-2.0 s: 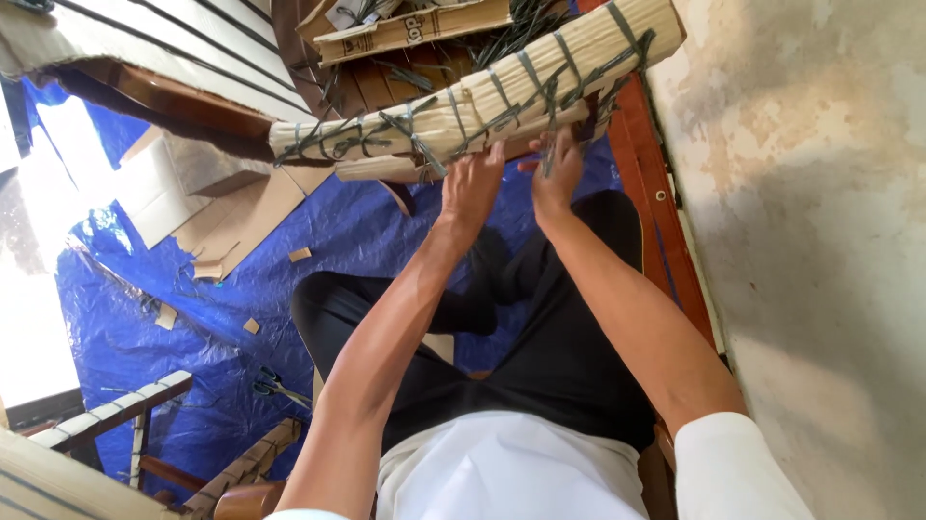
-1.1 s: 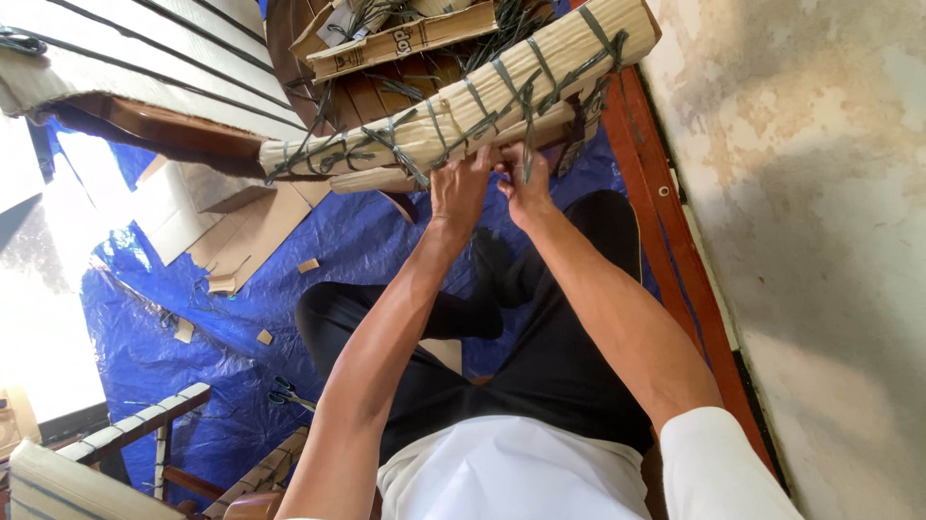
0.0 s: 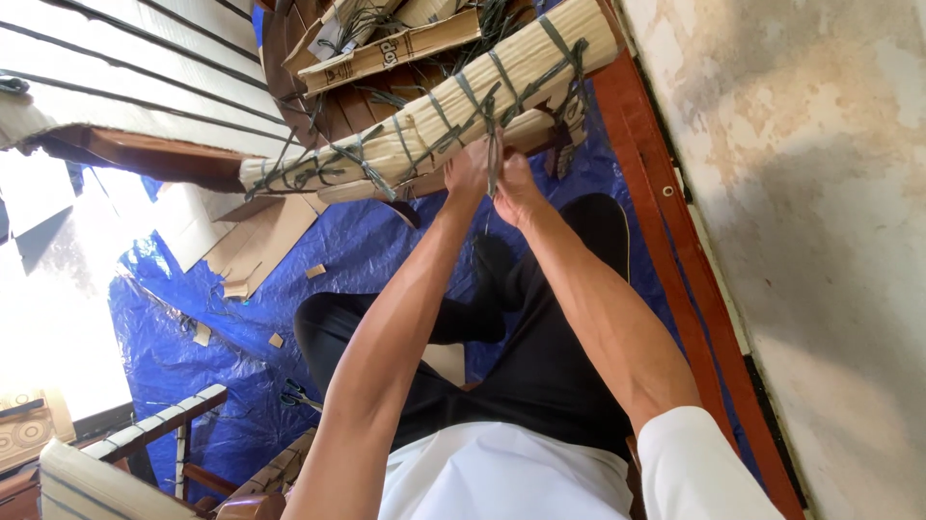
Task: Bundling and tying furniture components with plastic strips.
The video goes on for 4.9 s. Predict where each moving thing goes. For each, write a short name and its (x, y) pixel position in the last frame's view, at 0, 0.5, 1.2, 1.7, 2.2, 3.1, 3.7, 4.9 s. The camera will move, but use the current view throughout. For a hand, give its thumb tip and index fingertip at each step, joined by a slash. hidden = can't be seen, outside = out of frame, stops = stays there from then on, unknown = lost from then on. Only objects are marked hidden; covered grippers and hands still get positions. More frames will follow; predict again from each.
left hand: (499, 130)/(490, 137) (484, 136)/(476, 148) (486, 134)/(471, 139) (477, 136)/(467, 145) (478, 135)/(474, 147) (476, 137)/(472, 152) (479, 135)/(474, 152) (472, 136)/(462, 145)

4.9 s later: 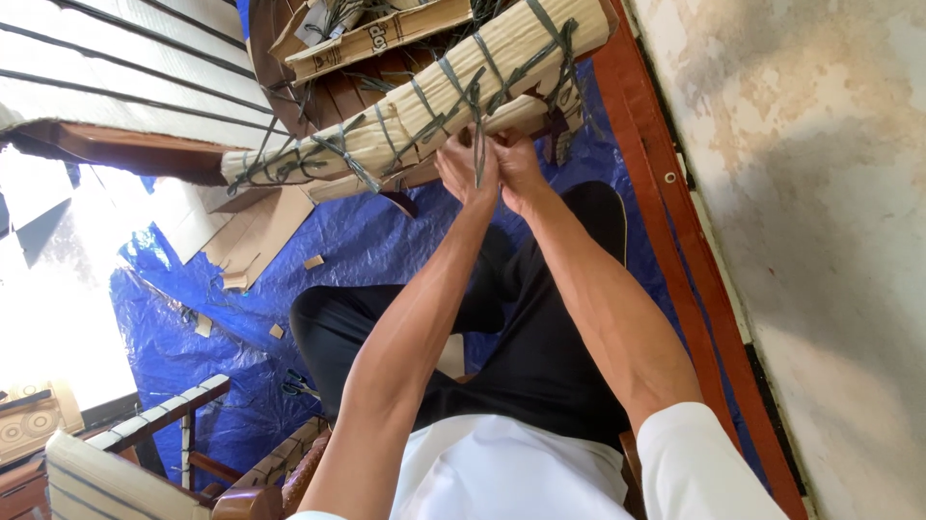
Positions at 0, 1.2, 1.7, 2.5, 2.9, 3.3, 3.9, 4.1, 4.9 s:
left hand: (475, 124)/(465, 133) (471, 164)/(474, 140) (473, 166)/(478, 143) (472, 168)/(478, 150) (471, 164)/(475, 144) (478, 153)/(468, 146) (489, 160)/(484, 155) (490, 162)/(484, 154) (478, 158)/(487, 134)
right hand: (478, 130)/(474, 125) (492, 151)/(502, 156) (477, 170)/(481, 168) (487, 142)/(478, 129) (486, 144)/(485, 135) (492, 112)/(493, 109) (485, 138)/(482, 128) (479, 157)/(470, 136) (499, 157)/(489, 149)

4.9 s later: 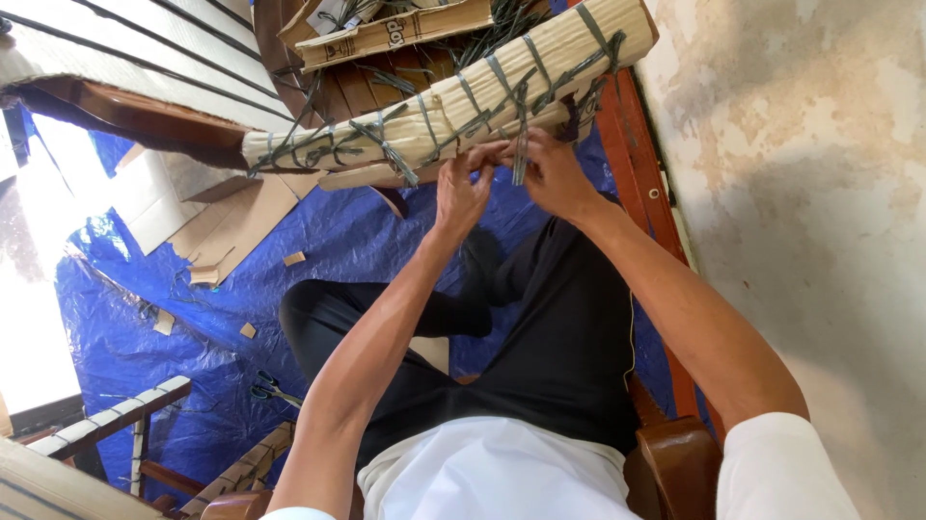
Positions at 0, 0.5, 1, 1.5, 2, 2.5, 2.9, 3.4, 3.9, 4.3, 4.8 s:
left hand: (490, 161)/(501, 138) (502, 156)/(497, 151) (500, 140)/(499, 141) (465, 153)/(468, 157) (482, 165)/(481, 167) (480, 167)/(477, 169) (496, 144)/(492, 148) (484, 147)/(482, 145) (502, 143)/(500, 134) (498, 141)/(500, 126) (495, 145)/(490, 154)
right hand: (512, 161)/(503, 153) (515, 155)/(516, 143) (506, 155)/(508, 149) (532, 116)/(539, 118) (521, 130)/(541, 114) (516, 114)/(524, 100) (507, 141)/(507, 136) (511, 135)/(509, 128) (509, 138)/(500, 125) (515, 125)/(514, 125) (520, 128)/(522, 119)

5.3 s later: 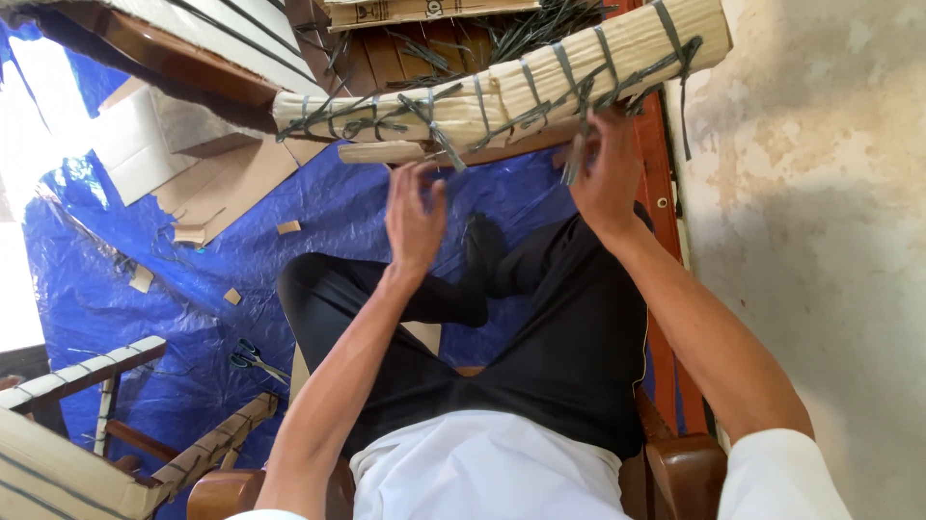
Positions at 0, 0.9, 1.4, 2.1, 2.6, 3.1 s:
plain folded cardboard strip: (472, 153) (462, 121) (481, 128) (461, 126) (458, 126) (472, 131)
folded cardboard strip with black print: (433, 7) (433, 7) (433, 7) outside (422, 15) (422, 15)
dark plastic tying strip: hidden (408, 4) (408, 4) (408, 4) (408, 4) outside
left hand: (442, 182)/(432, 171) (429, 159)/(423, 133) (434, 163)/(422, 142) (433, 158)/(416, 137) (435, 153)/(417, 138) (439, 166)/(427, 147)
right hand: (574, 135)/(584, 126) outside (466, 89)/(472, 69) (397, 61)/(400, 42) outside outside

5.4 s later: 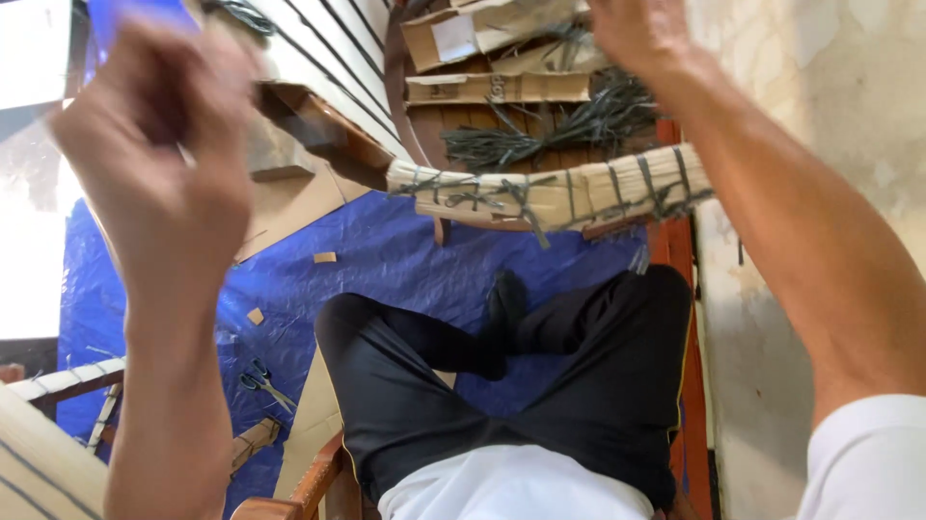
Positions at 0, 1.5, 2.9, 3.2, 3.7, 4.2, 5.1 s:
plain folded cardboard strip: (524, 222) (533, 199) (535, 192) (531, 192) (526, 196) (529, 190) (521, 202)
dark plastic tying strip: hidden (485, 209) (487, 195) (483, 195) (471, 189) (473, 193) (477, 199)
left hand: (219, 74)/(228, 103) (464, 200)/(481, 182) (479, 178)/(481, 169) (476, 179)/(476, 185) (461, 198)/(465, 190) (460, 210)/(464, 189) (471, 194)/(470, 204)
right hand: (597, 9)/(613, 6) (487, 212)/(478, 214) (485, 196)/(490, 198) (480, 204)/(475, 211) (472, 186)/(469, 191) (462, 169)/(453, 183) (476, 203)/(479, 211)

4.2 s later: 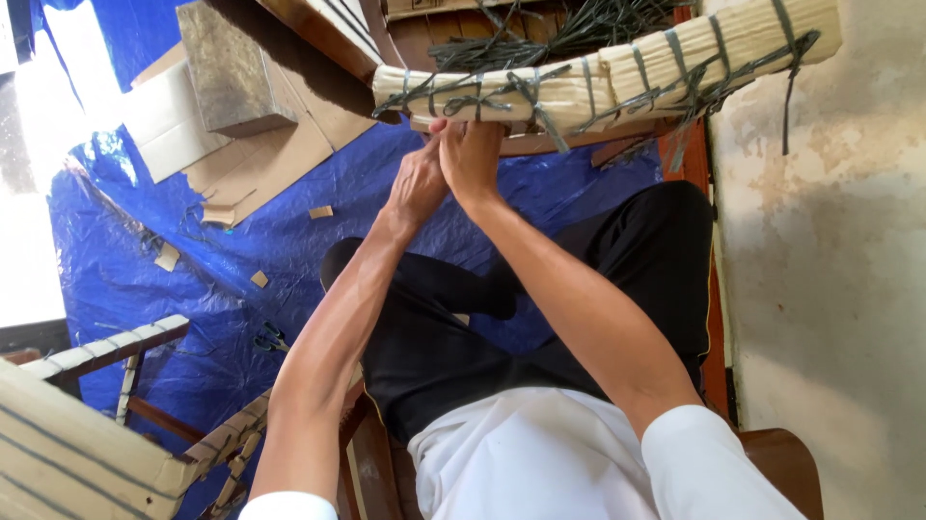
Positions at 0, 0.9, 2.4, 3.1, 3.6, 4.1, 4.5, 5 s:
dark plastic tying strip: (468, 137) (471, 147) (471, 150) (471, 142) (474, 142) (470, 134) (472, 133) (463, 164)
left hand: (454, 159)/(457, 135) (466, 140)/(465, 152) (462, 165)/(461, 169) (458, 166)/(449, 156) (463, 177)/(459, 175) (452, 140)/(447, 142) (466, 153)/(447, 120) (484, 149)/(481, 127)
right hand: (455, 108)/(446, 126) (470, 152)/(474, 161) (477, 186)/(476, 184) (480, 145)/(479, 138) (483, 150)/(478, 139) (477, 152)/(475, 143) stops

